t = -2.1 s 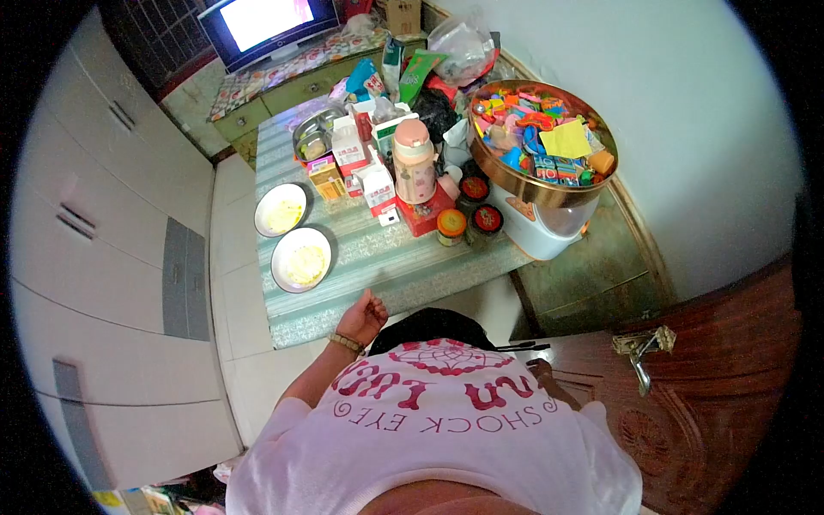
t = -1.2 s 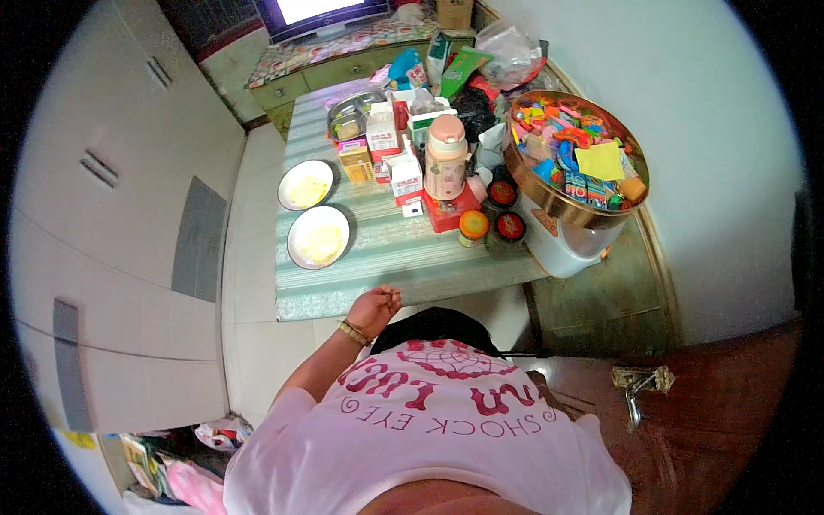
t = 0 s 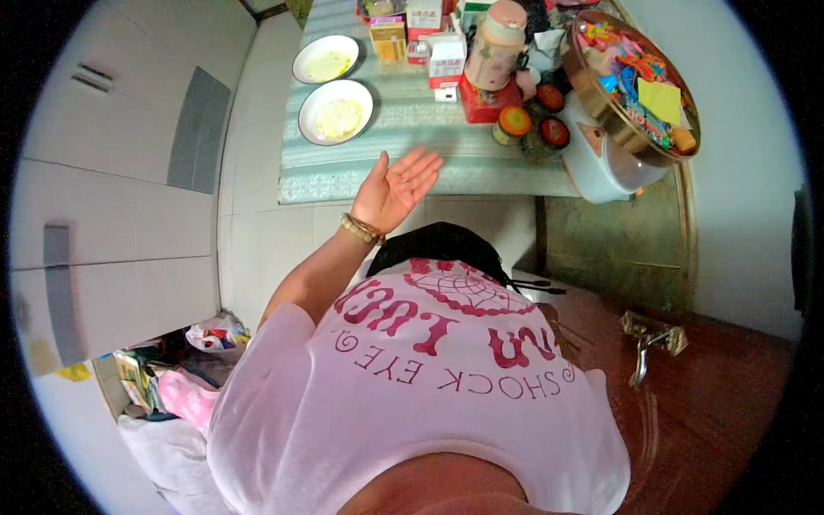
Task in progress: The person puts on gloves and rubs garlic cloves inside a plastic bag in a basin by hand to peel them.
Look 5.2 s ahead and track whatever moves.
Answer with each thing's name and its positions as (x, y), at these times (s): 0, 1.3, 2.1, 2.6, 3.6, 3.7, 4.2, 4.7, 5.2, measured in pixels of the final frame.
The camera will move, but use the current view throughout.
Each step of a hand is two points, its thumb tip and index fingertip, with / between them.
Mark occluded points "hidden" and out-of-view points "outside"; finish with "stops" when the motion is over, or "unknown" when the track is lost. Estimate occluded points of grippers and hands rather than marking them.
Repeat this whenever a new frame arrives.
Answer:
left hand: (385, 151)/(424, 148) (377, 314)/(390, 302) (513, 365)/(501, 368) (523, 441)/(513, 444) outside outside outside outside (535, 465)/(527, 464)
right hand: (528, 298)/(524, 301) (478, 389)/(479, 382) (366, 432)/(364, 428) (401, 464)/(395, 463) outside outside outside outside outside

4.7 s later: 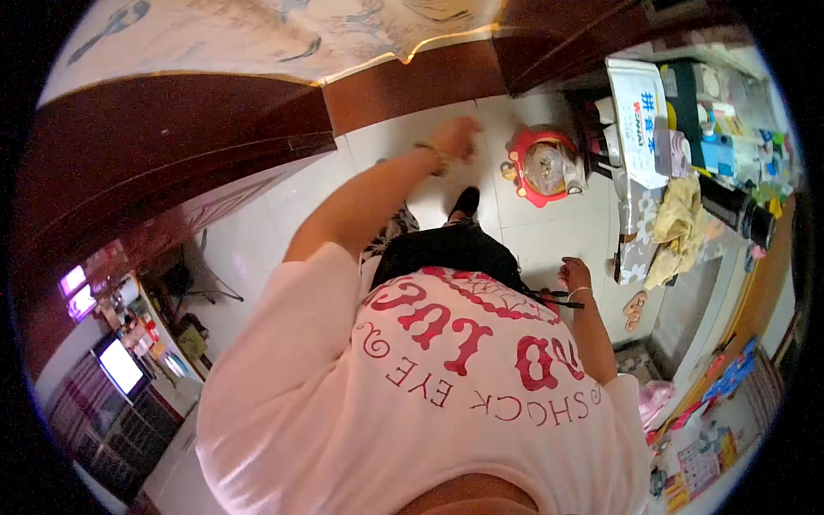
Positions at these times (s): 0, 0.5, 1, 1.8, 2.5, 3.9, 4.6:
left hand: (476, 132)/(480, 136) (281, 196)/(291, 203) (278, 122)/(308, 122) (322, 155)/(325, 156) (357, 168)/(353, 171) (537, 270)/(534, 255) (691, 275)/(691, 264)
right hand: (567, 263)/(563, 258) (533, 250)/(531, 244) (589, 176)/(559, 150) (542, 303)/(543, 303) (594, 308)/(592, 304) (681, 257)/(691, 247) (695, 262)/(690, 250)

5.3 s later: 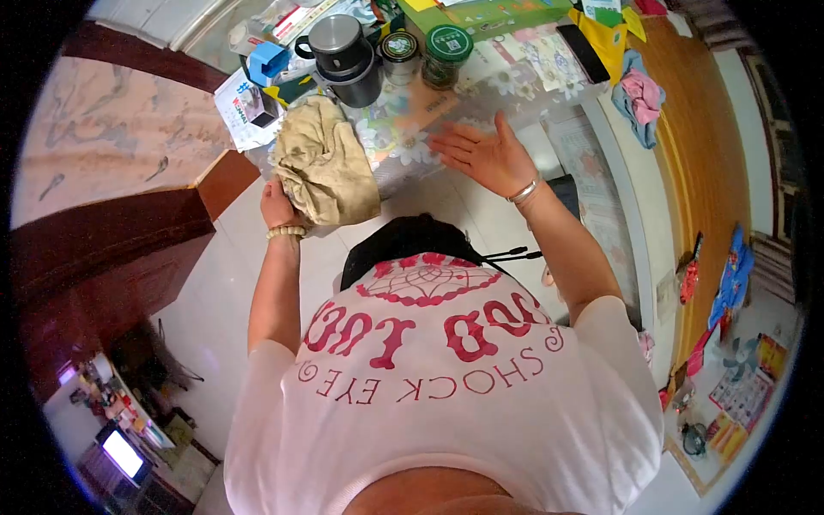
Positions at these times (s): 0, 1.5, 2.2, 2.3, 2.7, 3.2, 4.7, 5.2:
red and yellow basin: (358, 179) (358, 179) (358, 179) (358, 179) (358, 179) (358, 179) (361, 201) (362, 206)
clear plastic bag of garlic cloves: (355, 182) (355, 182) (355, 182) (355, 182) hidden hidden (362, 208) (361, 212)
white work glove: hidden hidden (385, 200) (385, 200) (385, 200) (385, 200) (393, 220) (384, 217)
white work glove: hidden hidden (383, 189) (383, 189) (383, 189) (383, 189) (392, 215) (384, 211)
left hand: (277, 177)/(286, 176) (352, 286)/(354, 277) (445, 348)/(440, 342) (458, 358)/(454, 352) (484, 320)/(483, 313) (462, 289)/(461, 284) (533, 244)/(534, 244) (510, 253)/(511, 254)
right hand: (503, 108)/(445, 126) (415, 159)/(421, 171) (491, 183)/(492, 182) (500, 194)/(495, 189) (474, 195)/(477, 190) (470, 178)/(472, 176) (388, 207)/(389, 207) (392, 205)/(392, 204)

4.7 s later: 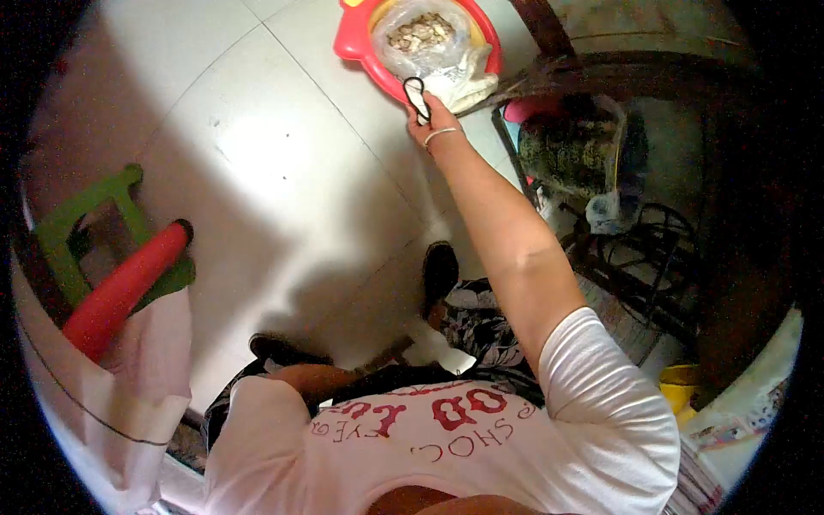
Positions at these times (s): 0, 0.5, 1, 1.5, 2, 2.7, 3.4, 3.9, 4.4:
red and yellow basin: (422, 42) (419, 35) (417, 37) (426, 19) (430, 22) (424, 26) stops
clear plastic bag of garlic cloves: (421, 36) (414, 32) (412, 36) (424, 10) (435, 4) outside stops
white work glove: (451, 90) (481, 59) (478, 39) outside outside hidden hidden hidden hidden
white work glove: (470, 88) (498, 62) (494, 49) (529, 3) outside hidden hidden hidden hidden
left hand: (388, 399)/(386, 397) (367, 380)/(363, 378) (341, 290)/(337, 288) (350, 25)/(347, 25) (367, 8)/(359, 17) outside outside unknown
right hand: (426, 92)/(422, 94) (433, 100)/(431, 102) (434, 113)/(436, 116) (441, 93)/(443, 103) (495, 75)/(488, 82) outside outside outside outside

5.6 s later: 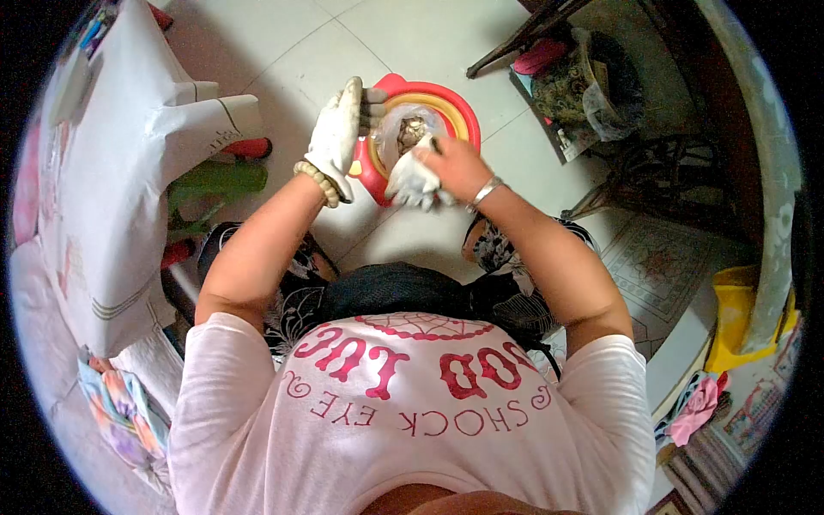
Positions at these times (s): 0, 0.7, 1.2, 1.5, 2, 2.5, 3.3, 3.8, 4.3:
white work glove: (416, 179) (421, 139) (405, 156) (392, 138) (423, 153) (427, 153) (451, 112) hidden hidden
left hand: (354, 79)/(383, 97) (401, 123)/(423, 132) (391, 138)/(396, 138) (382, 130)/(393, 127) (426, 186)/(435, 173) (444, 180)/(446, 167) (446, 190)/(450, 175) (451, 168)/(444, 156) (458, 181)/(459, 174)
right hand: (414, 151)/(427, 152) (428, 125)/(424, 135) (427, 144)/(426, 130) (426, 164)/(408, 145) (440, 139)/(440, 143) (417, 146)/(396, 148) (417, 109)/(401, 82) (421, 116)/(412, 110) (468, 69)/(431, 66)

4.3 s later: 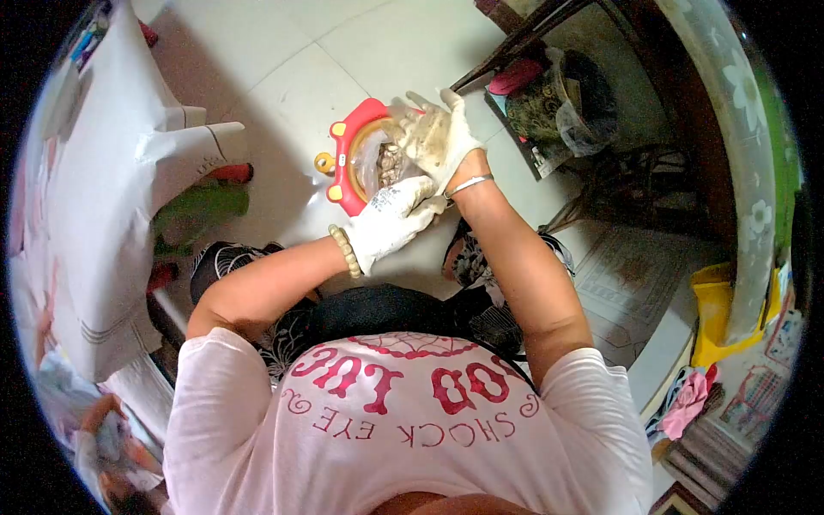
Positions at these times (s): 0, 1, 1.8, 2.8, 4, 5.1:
left hand: (436, 204)/(437, 197) (444, 224)/(444, 210) (365, 139)/(370, 142) (407, 200)/(412, 193) (411, 227)/(415, 216) (378, 228)/(375, 209)
right hand: (444, 95)/(409, 93) (405, 128)/(381, 143) (452, 172)/(447, 181) (388, 215)/(378, 194) (383, 221)/(381, 204) (391, 186)/(393, 164)

